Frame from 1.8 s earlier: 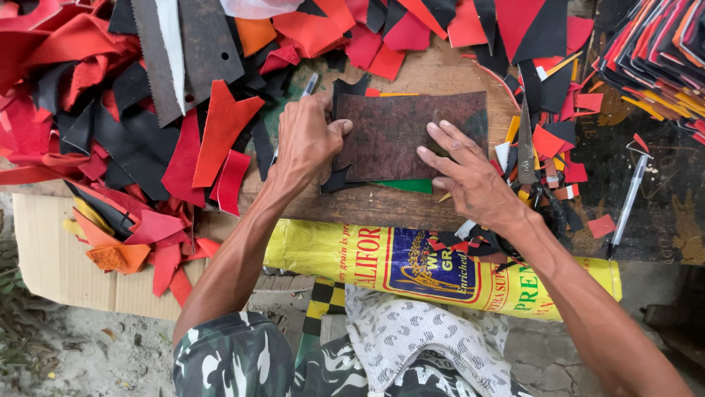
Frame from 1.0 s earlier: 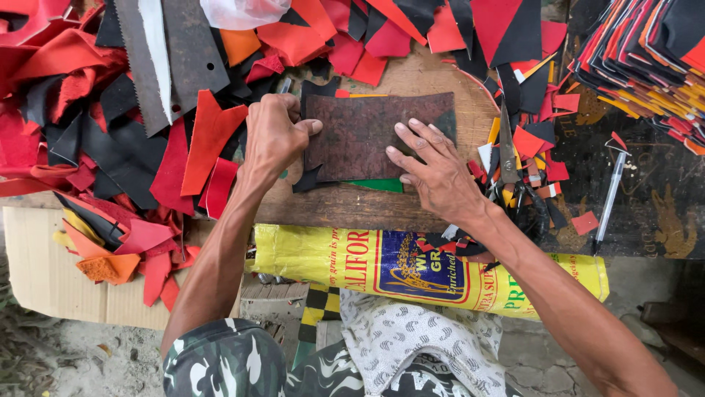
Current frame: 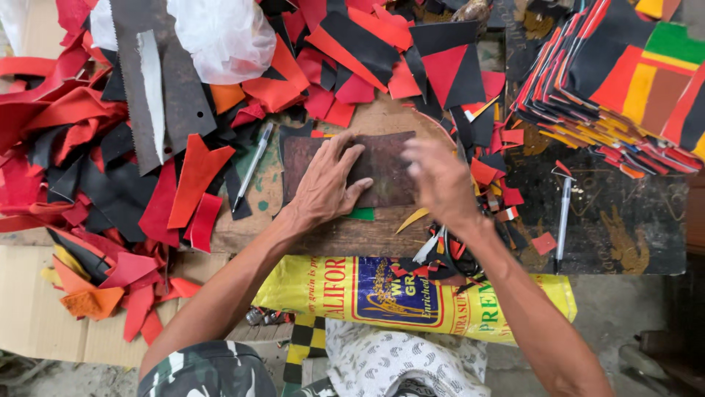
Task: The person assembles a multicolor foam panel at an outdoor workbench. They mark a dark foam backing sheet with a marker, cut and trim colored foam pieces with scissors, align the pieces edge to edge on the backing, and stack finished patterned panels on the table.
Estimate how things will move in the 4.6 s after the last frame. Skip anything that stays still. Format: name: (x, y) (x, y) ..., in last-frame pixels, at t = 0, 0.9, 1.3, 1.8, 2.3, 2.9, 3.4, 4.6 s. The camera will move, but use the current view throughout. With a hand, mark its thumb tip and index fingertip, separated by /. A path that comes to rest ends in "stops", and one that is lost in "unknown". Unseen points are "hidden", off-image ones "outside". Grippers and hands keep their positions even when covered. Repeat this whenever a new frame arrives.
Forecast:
black foam piece with red triangle: (447, 66) (482, 134) (453, 154) (426, 153) (426, 158) stops
curved yellow foam strip: (413, 219) (413, 219) (413, 219) (413, 219) (413, 219) (413, 219) (435, 228) (429, 235)
left hand: (367, 183)/(360, 148) (370, 181)/(382, 132) (373, 185)/(373, 134) (374, 185)/(376, 133) (376, 187)/(383, 139) (373, 187)/(373, 130) (376, 188)/(382, 146) (363, 175)/(372, 123)
right hand: (415, 165)/(408, 153) (492, 153)/(502, 134) (469, 170)/(471, 148) (435, 174)/(429, 154) (435, 175)/(430, 150) (447, 227)/(443, 183) (450, 215)/(439, 211) (432, 201)/(431, 177)

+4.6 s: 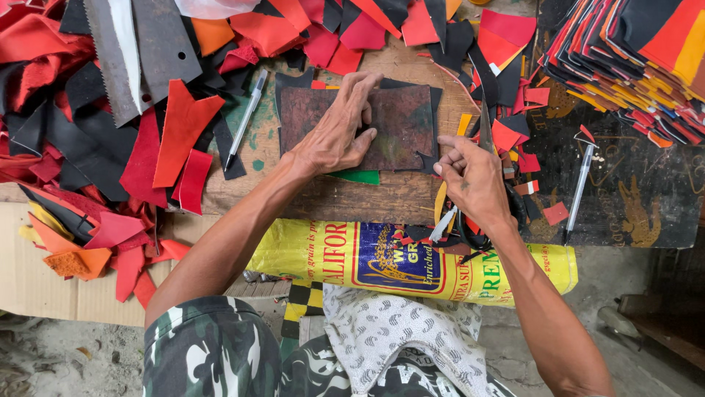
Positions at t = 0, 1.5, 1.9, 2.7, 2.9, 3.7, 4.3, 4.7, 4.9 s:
black foam piece with red triangle: (435, 117) (432, 101) stops
left hand: (367, 134)/(381, 74) (379, 144)/(390, 97) (385, 154)/(397, 114) (368, 127)/(377, 72) (379, 138)/(387, 93) (387, 150)/(394, 107) (390, 158)/(397, 108) stops
right hand: (440, 165)/(441, 138) (439, 161)/(441, 139) (433, 176)/(437, 143) (429, 176)/(437, 142) stops

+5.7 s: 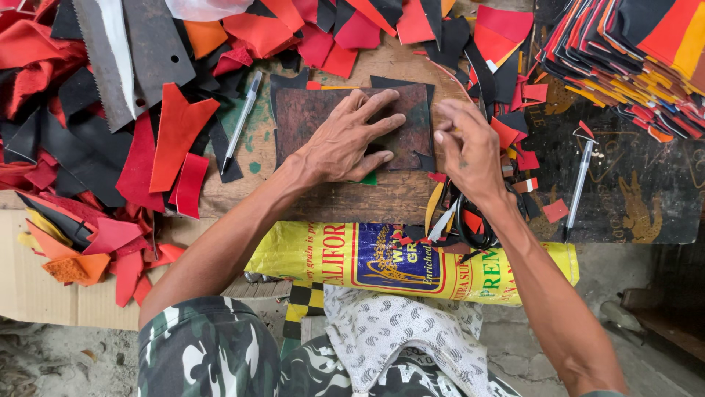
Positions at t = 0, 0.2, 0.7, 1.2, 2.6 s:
clear ballpoint pen: (241, 121) (241, 121) (241, 121) (241, 121) (254, 81)
black foam piece with red triangle: (430, 101) (416, 83) (402, 81) (409, 85) (409, 85)
left hand: (387, 158)/(401, 117) (387, 159)/(402, 118) (386, 161)/(402, 122) (371, 152)/(375, 122) (266, 97)/(275, 94)
right hand: (439, 134)/(436, 105) (430, 134)/(429, 99) (424, 138)/(422, 90) (417, 144)/(421, 94) (348, 168)/(346, 112)

